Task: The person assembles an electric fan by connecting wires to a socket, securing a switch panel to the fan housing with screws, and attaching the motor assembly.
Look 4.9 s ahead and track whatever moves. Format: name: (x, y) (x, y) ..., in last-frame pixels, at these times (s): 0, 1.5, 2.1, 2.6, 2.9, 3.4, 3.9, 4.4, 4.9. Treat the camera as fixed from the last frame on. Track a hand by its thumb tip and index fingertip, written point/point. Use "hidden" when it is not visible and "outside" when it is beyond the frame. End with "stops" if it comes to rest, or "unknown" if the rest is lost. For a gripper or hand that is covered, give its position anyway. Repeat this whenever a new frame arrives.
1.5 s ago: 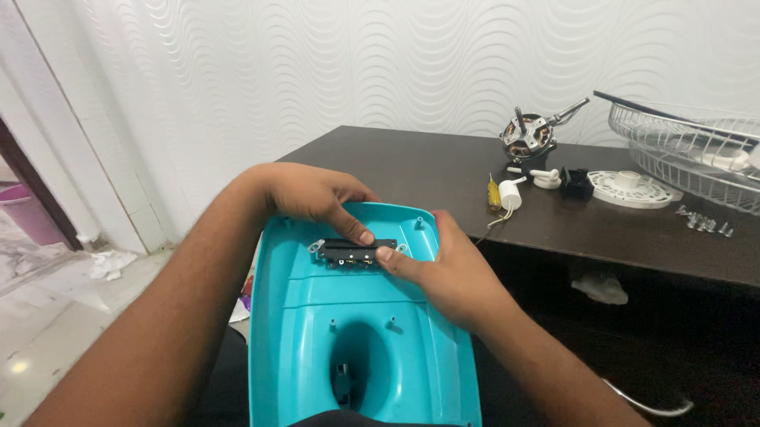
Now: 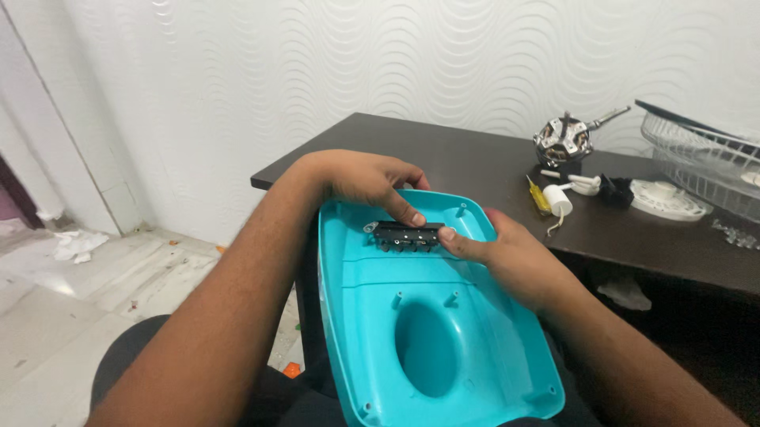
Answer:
small silver screw: hidden hidden (746, 247) (738, 243) (524, 204) (451, 230) (453, 236) stops
left hand: (416, 229)/(419, 200) (437, 233)/(416, 191) (439, 247)/(420, 198) stops
right hand: (436, 232)/(452, 231) (753, 253)/outside (751, 247)/outside (740, 230)/(745, 233) (537, 216)/(529, 206) (460, 230)/(452, 217) (463, 242)/(457, 229) stops

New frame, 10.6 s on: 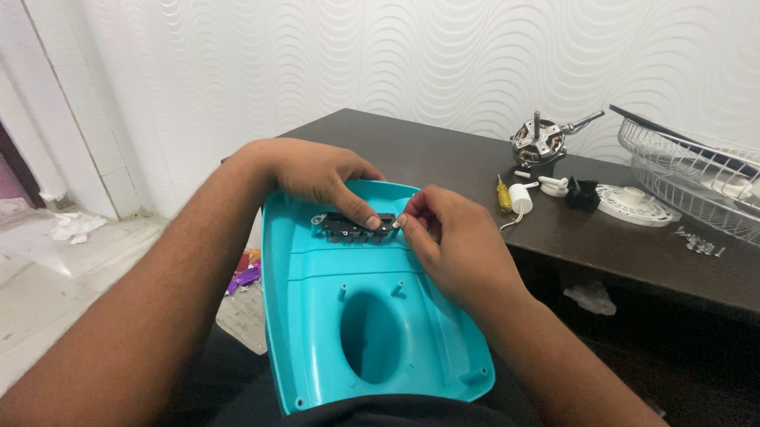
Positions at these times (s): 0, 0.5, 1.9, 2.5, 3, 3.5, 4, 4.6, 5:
teal plastic fan base housing: (370, 293) (380, 296) (338, 287) (336, 287) (333, 287) (333, 287) (333, 285) (363, 288) (363, 291)
black switch panel: (357, 227) (370, 228) (330, 219) (326, 220) (322, 220) (323, 221) (323, 218) (346, 224) (346, 223)
small silver screw: (398, 222) (410, 228) (375, 209) (372, 208) (367, 207) (369, 207) (369, 206) (385, 216) hidden
small silver screw: hidden hidden hidden hidden hidden (683, 242) (628, 236) (281, 124) (306, 223)
left hand: (380, 235)/(371, 188) (392, 240)/(382, 188) (359, 225)/(346, 177) (354, 224)/(344, 179) (352, 222)/(340, 177) (353, 223)/(341, 174) (354, 221)/(344, 178) (359, 188)/(368, 164) (334, 211)/(374, 194)
right hand: (404, 222)/(411, 219) (415, 226)/(423, 225) (686, 253)/(696, 242) (687, 257)/(694, 246) (694, 254)/(699, 245) (692, 249)/(699, 246) (639, 240)/(644, 243) (287, 130)/(282, 118) (313, 220)/(311, 209)

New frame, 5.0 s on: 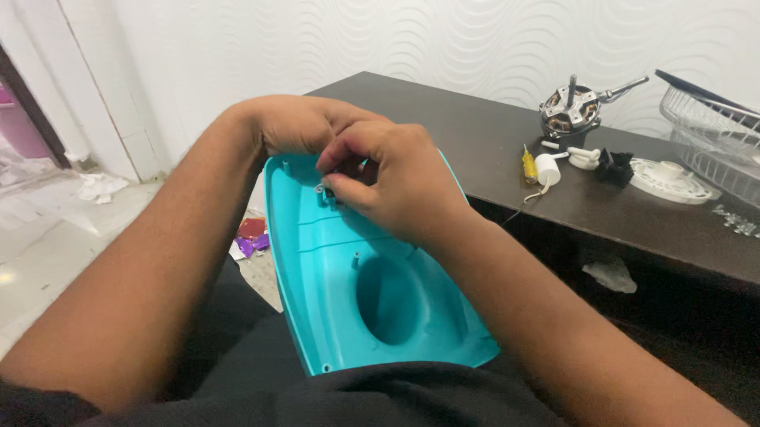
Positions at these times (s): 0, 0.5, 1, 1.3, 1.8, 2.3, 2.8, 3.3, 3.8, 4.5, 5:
black switch panel: (362, 190) (367, 188) (368, 194) (368, 193) (372, 191) (371, 191) (369, 193) (369, 194) (375, 198) stops
small silver screw: (321, 185) (326, 190) (328, 192) (327, 190) (328, 186) (329, 189) (327, 189) (327, 188) (332, 189) stops
left hand: (350, 176)/(392, 160) (356, 178)/(400, 144) (361, 169)/(399, 146) (368, 168)/(402, 147) (370, 169)/(402, 149) (368, 164)/(404, 149) (373, 167)/(403, 152) (373, 165)/(404, 151) (378, 170)/(401, 145) (377, 162)/(397, 144) (380, 157)/(395, 137)
right hand: (328, 182)/(326, 171) (334, 192)/(329, 183) (334, 197)/(326, 192) (332, 197)/(322, 182) (335, 193)/(332, 186) (339, 195)/(336, 186) (328, 197)/(336, 189) (326, 198)/(339, 188) (441, 129)/(433, 108) (340, 196)/(336, 186) (331, 198)/(343, 181)

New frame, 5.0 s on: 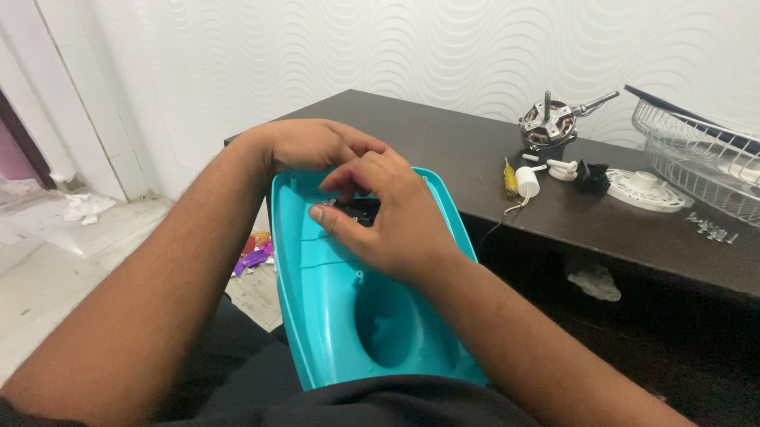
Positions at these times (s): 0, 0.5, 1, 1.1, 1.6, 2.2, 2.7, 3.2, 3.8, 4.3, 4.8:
left hand: (368, 173)/(382, 154) (365, 177)/(381, 154) (368, 176)/(385, 154) (369, 180)/(385, 154) (368, 179)/(385, 159) (367, 177)/(383, 155) (364, 177)/(382, 156) (369, 179)/(388, 161) (372, 181)/(393, 166) (367, 182)/(385, 163) (369, 179)/(389, 161)

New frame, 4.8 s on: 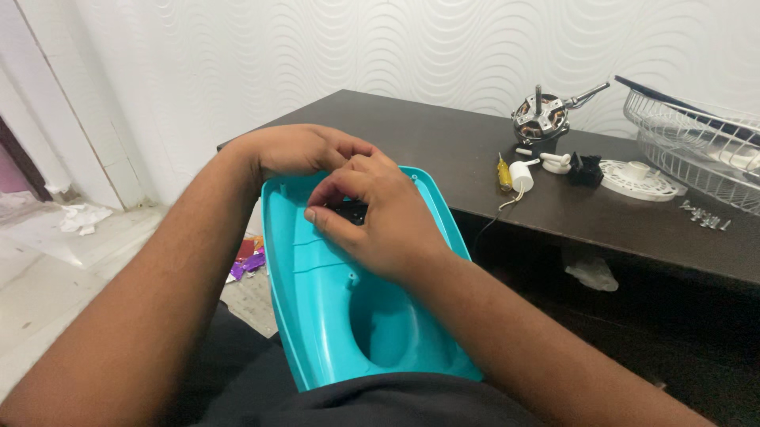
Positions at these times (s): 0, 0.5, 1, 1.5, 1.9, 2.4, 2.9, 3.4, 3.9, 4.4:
teal plastic fan base housing: (367, 280) (364, 283) (365, 286) (364, 284) (364, 287) (367, 285) (368, 283) (326, 263) (347, 274) (371, 277)
black switch panel: (354, 211) (358, 214) (352, 220) (344, 219) (344, 222) (347, 219) (347, 221) (298, 203) (328, 206) (355, 205)
small silver screw: hidden hidden hidden hidden hidden hidden hidden (341, 184) (372, 194) (400, 197)
small silver screw: (311, 208) (315, 212) (318, 214) (314, 212) (315, 215) (318, 212) (318, 212) (253, 211) (284, 206) (311, 197)
yellow screwdriver: (503, 172) (503, 172) (503, 172) (503, 172) (503, 172) (503, 172) (503, 172) (503, 172) (487, 175) (480, 131)
left hand: (356, 181)/(376, 161) (363, 174)/(378, 169) (356, 171)/(375, 164) (348, 179)/(376, 170) (354, 183)/(380, 170) (360, 177)/(375, 172) (365, 173)/(377, 160) (321, 188)/(319, 153) (352, 204)/(350, 161) (379, 204)/(382, 156)
right hand: (312, 219)/(321, 210) (323, 196)/(321, 192) (337, 185)/(324, 165) (357, 183)/(323, 144) (368, 198)/(323, 146) (361, 194)/(331, 153) (343, 171)/(330, 151) (484, 165)/(503, 150) (494, 195)/(515, 189) (550, 105)/(551, 105)

